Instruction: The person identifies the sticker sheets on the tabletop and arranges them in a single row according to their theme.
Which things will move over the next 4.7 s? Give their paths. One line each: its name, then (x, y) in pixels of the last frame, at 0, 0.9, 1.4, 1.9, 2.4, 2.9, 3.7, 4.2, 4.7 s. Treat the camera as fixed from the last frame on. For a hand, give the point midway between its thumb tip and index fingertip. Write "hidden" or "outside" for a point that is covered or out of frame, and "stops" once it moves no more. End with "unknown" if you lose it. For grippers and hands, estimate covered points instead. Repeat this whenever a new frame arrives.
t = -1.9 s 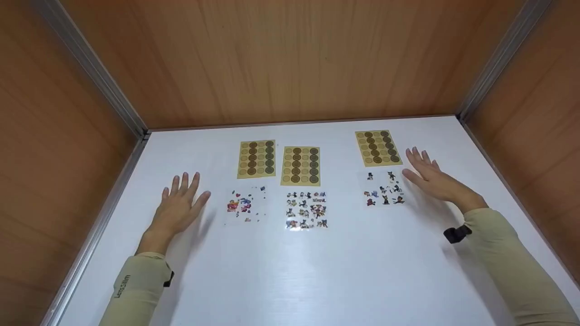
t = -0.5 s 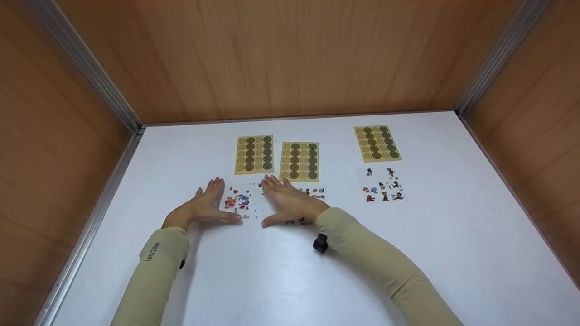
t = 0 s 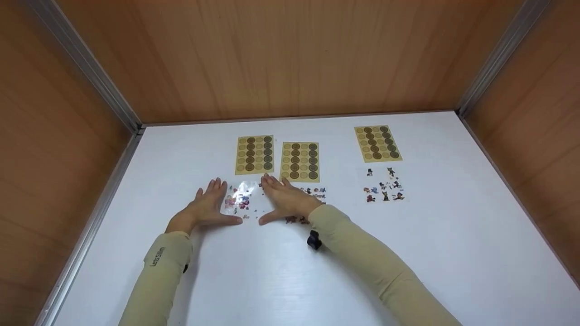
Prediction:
clear sticker sheet with colorful ponies: (244, 202) (245, 199) (243, 197) (232, 190) (226, 205) (218, 229) (207, 238) stops
left hand: (228, 200) (232, 203) (233, 204) (220, 198) (206, 205) (197, 223) (186, 230) (182, 230) (187, 224)
right hand: (257, 201) (255, 198) (254, 199) (250, 191) (243, 209) (234, 226) (223, 240) (221, 239) (244, 218)

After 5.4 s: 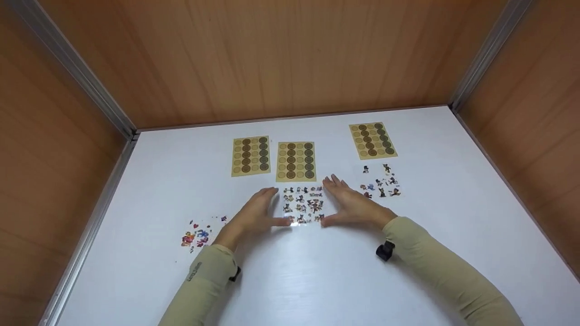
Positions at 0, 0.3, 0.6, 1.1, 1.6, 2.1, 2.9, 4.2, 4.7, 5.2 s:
clear sticker sheet with cartoon puppies: (303, 206) (303, 206) (303, 206) (303, 205) (303, 205) (303, 204) (306, 202) (310, 211) (297, 210) (285, 213)
left hand: (279, 205) (288, 201) (289, 202) (288, 205) (290, 206) (291, 206) (294, 208) (288, 200) (274, 200) (262, 202)

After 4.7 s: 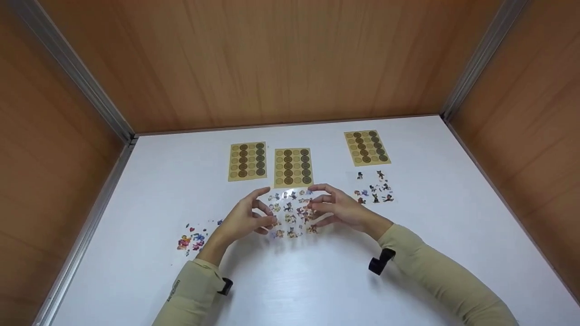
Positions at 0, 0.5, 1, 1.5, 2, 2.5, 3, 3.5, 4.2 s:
clear sticker sheet with cartoon puppies: (293, 214) (280, 217) (260, 230) (249, 234) (250, 236) (253, 236) stops
left hand: (269, 204) (258, 206) (237, 220) (226, 224) (223, 223) (230, 245) (229, 246) (234, 243) (309, 199)
right hand: (306, 198) (294, 199) (272, 214) (263, 228) (263, 237) (266, 239) (266, 238) (270, 234) (362, 181)

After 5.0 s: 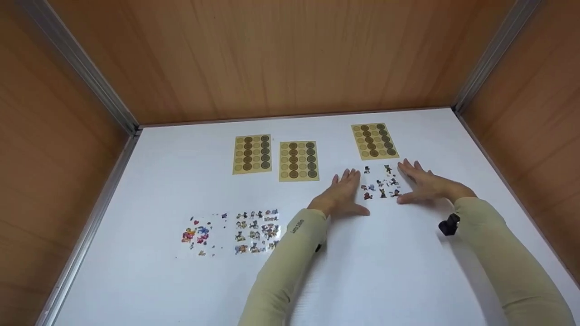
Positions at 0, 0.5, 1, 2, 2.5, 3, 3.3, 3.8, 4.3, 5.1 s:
clear sticker sheet with dark cartoon characters: (380, 182) (380, 182) (381, 185) (380, 186) (380, 186) (380, 184) (378, 180) (376, 180) (375, 181) (368, 178)
left hand: (360, 191) (361, 186) (360, 184) (361, 186) (361, 185) (360, 186) (360, 185) (359, 186) (358, 186) (347, 176)
right hand: (394, 181) (396, 179) (394, 183) (390, 186) (391, 184) (389, 184) (385, 174) (380, 164) (379, 168) (374, 166)

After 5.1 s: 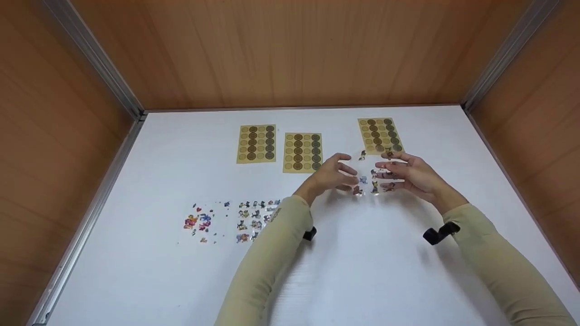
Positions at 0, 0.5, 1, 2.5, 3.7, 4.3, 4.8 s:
clear sticker sheet with dark cartoon characters: (372, 173) (355, 180) (335, 190) (314, 216) stops
left hand: (351, 170) (332, 171) (312, 181) (292, 202) (291, 216) stops
right hand: (380, 161) (361, 171) (342, 181) (332, 203) (329, 219) stops

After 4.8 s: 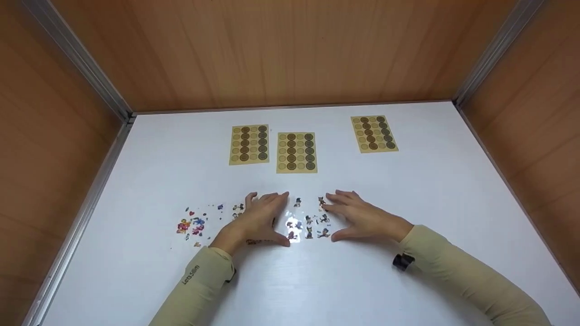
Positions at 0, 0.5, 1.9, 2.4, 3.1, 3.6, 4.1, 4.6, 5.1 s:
left hand: (285, 218) (286, 218) (279, 148) (282, 151) (282, 152) (291, 162) stops
right hand: (323, 223) (324, 223) (313, 150) (310, 153) (312, 153) (310, 155) (308, 159) stops

